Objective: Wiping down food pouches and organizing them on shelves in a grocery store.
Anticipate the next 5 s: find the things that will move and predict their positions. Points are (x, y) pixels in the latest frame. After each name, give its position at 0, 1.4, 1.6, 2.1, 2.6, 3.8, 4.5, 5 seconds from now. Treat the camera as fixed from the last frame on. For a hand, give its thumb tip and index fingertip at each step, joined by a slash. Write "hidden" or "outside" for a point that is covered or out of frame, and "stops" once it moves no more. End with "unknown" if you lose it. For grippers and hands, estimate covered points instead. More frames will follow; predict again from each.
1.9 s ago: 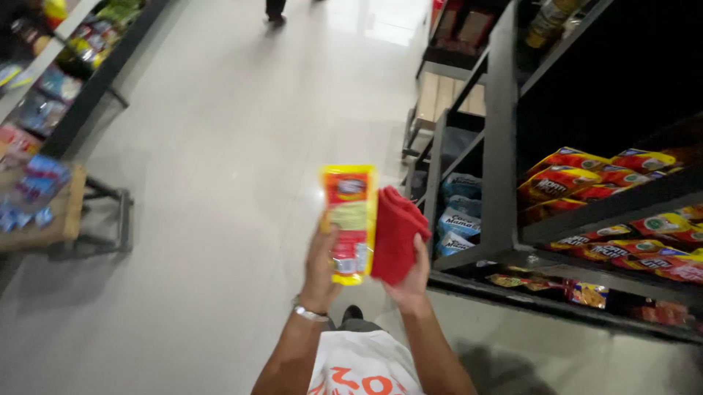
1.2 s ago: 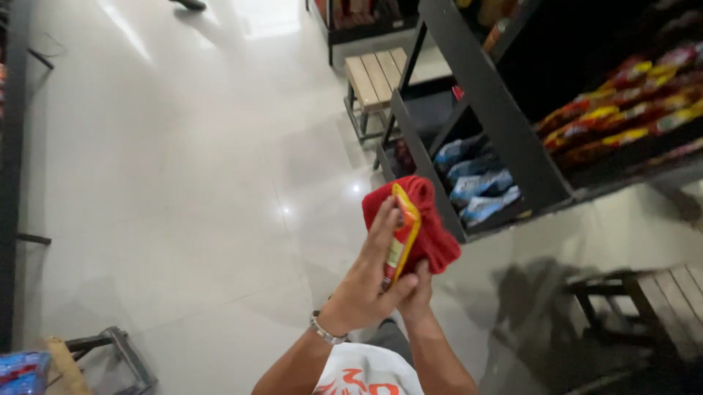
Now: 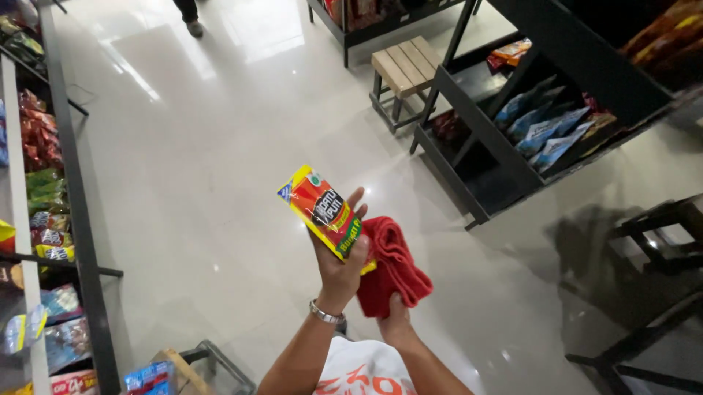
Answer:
red and yellow Datu Puti pouch: (327, 215) (544, 159) (566, 153) (655, 165) (606, 113) outside outside outside
folded red cloth: (393, 267) (526, 232) (512, 234) (565, 245) (568, 185) (390, 96) (356, 51) (379, 64)
left hand: (362, 234)/(320, 194) (524, 181)/(494, 136) (542, 176)/(515, 127) (611, 204)/(628, 149) (581, 131)/(576, 100) (366, 12)/outside outside outside
right hand: (399, 291)/(386, 275) (496, 244)/(537, 227) (496, 243)/(511, 218) (579, 252)/(573, 234) (560, 190)/(575, 171) (396, 96)/(390, 85) (357, 46)/(348, 36) (380, 60)/(377, 50)

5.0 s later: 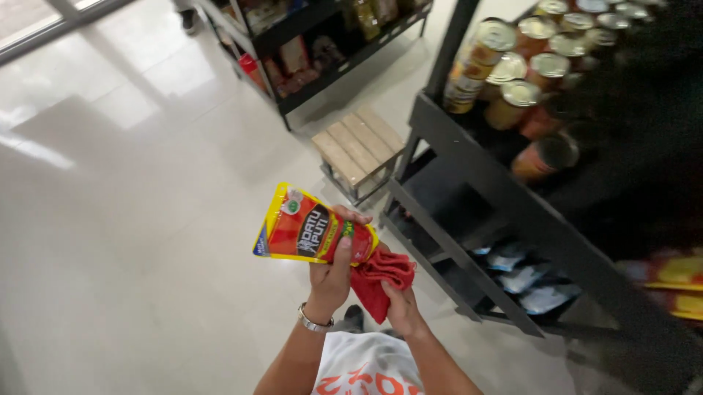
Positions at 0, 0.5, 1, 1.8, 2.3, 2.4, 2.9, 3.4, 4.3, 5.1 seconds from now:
red and yellow Datu Puti pouch: (314, 230) (434, 223) (657, 254) outside outside outside outside hidden hidden hidden
folded red cloth: (382, 279) (442, 281) (541, 320) (610, 356) (611, 358) (617, 358) outside outside outside outside
left hand: (349, 237)/(351, 218) (446, 245)/(453, 213) (622, 294)/(653, 263) outside outside outside outside outside outside outside/(524, 375)
right hand: (384, 279)/(380, 254) (446, 284)/(447, 252) (567, 331)/(553, 305) (641, 385)/(637, 362) (645, 387)/(639, 363) (651, 389)/(646, 364) outside/(695, 392) outside outside outside/(527, 390)

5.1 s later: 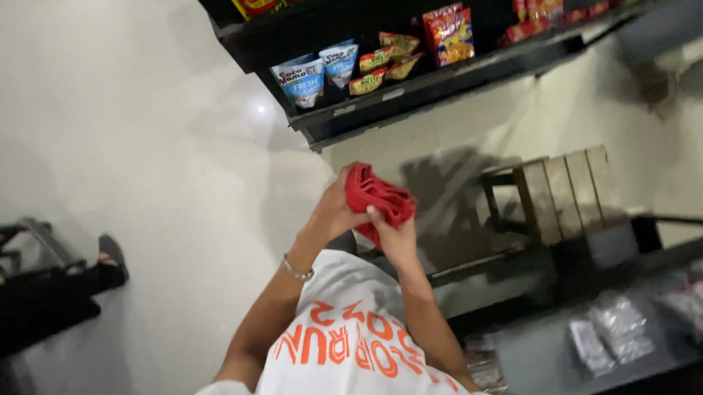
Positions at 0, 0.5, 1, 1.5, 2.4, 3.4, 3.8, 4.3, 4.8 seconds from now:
folded red cloth: (378, 200) (396, 167) (446, 122) (450, 126) (424, 154) (408, 172) (347, 192) (289, 179) (192, 148)
left hand: (378, 213)/(362, 166) (397, 175)/(377, 138) (420, 121)/(416, 115) (437, 135)/(426, 113) (397, 154)/(392, 143) (381, 153)/(388, 156) (293, 176)/(307, 188) (283, 192)/(276, 169) (166, 149)/(153, 131)
right hand: (371, 208)/(379, 192) (396, 171)/(392, 155) (468, 121)/(459, 113) (462, 130)/(457, 125) (433, 162)/(422, 150) (409, 176)/(400, 166) (367, 196)/(358, 187) (302, 165)/(296, 155) (215, 146)/(205, 138)

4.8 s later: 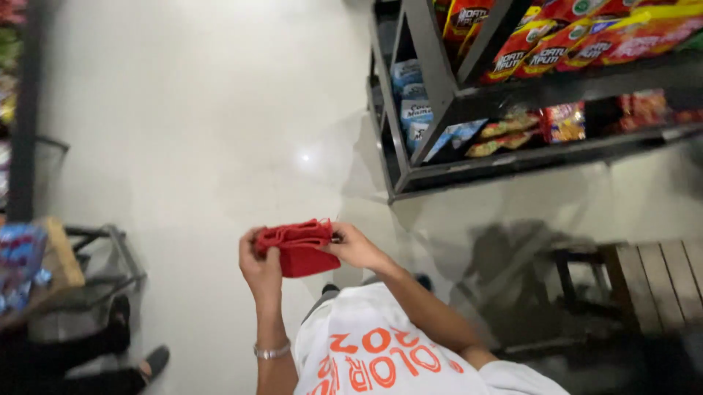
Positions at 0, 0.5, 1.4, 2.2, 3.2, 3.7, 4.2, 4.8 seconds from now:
folded red cloth: (299, 247) (370, 151) (513, 42) (532, 68) (428, 150) (486, 210) (550, 237) (644, 230)
pair of light blue Coco Mama pouches: (409, 82) (409, 82) (409, 82) (559, 74) (451, 178) (505, 237) (562, 233) (654, 218)
pair of light blue Coco Mama pouches: (420, 123) (420, 123) (420, 123) (590, 80) (454, 204) (491, 272) (588, 276) outside
left hand: (275, 246)/(267, 227) (349, 125)/(362, 129) (553, 42)/(557, 21) (580, 56)/(568, 56) (472, 163)/(460, 157) (527, 229)/(517, 221) (589, 242)/(578, 237) (684, 230)/(671, 228)
right hand: (320, 247)/(312, 238) (382, 158)/(381, 148) (570, 77)/(588, 78) (590, 93)/(590, 95) (468, 204)/(464, 210) (504, 277)/(496, 284) (612, 286)/(603, 292) outside

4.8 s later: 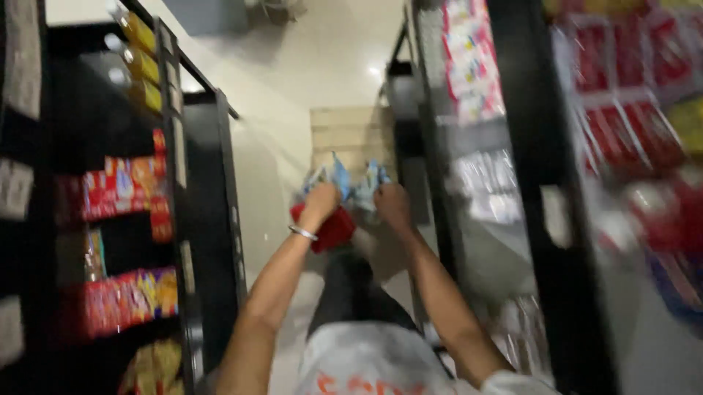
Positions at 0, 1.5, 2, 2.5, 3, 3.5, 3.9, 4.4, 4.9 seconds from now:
folded red cloth: (328, 226) (325, 169) (295, 204) outside outside outside outside outside outside
pair of light blue Coco Mama pouches: (330, 179) (333, 137) (339, 138) stops
pair of light blue Coco Mama pouches: (370, 185) (376, 134) (385, 127) stops
left hand: (337, 193)/(333, 198) (332, 138)/(329, 143) (280, 175)/(264, 166) outside outside outside outside outside outside
right hand: (376, 190)/(382, 196) (382, 112)/(393, 127) (357, 126)/(371, 105) (220, 316)/(211, 289) outside outside outside outside (93, 352)/(91, 335)

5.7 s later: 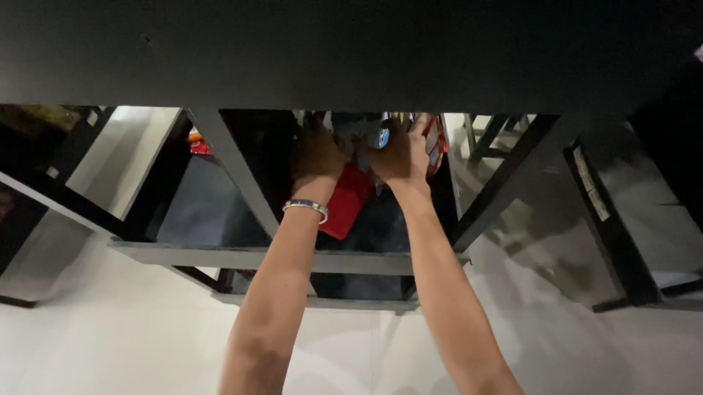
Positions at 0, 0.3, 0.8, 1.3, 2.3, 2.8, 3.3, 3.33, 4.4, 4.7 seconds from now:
folded red cloth: (345, 202) (338, 199) (333, 201) (335, 261) outside (700, 269) (639, 142) (635, 139) (616, 107) (670, 100)
pair of light blue Coco Mama pouches: (319, 126) (316, 118) (319, 115) (344, 169) outside outside (638, 83) (632, 79) (608, 47) (615, 30)
pair of light blue Coco Mama pouches: (373, 134) (379, 132) (367, 120) (382, 181) outside outside (636, 129) (636, 123) (623, 83) (619, 77)
left hand: (344, 138)/(323, 125) (328, 134)/(320, 133) (326, 139)/(327, 139) (358, 207)/(354, 207) outside outside/(679, 212) (636, 90)/(620, 108) (631, 89)/(616, 106) (610, 74)/(595, 69) (656, 63)/(629, 70)
right hand: (357, 140)/(382, 120) (362, 137)/(392, 113) (365, 136)/(371, 129) (384, 208)/(378, 202) outside outside (654, 128)/(650, 142) (654, 124)/(647, 137) (623, 90)/(630, 83) (615, 93)/(632, 81)

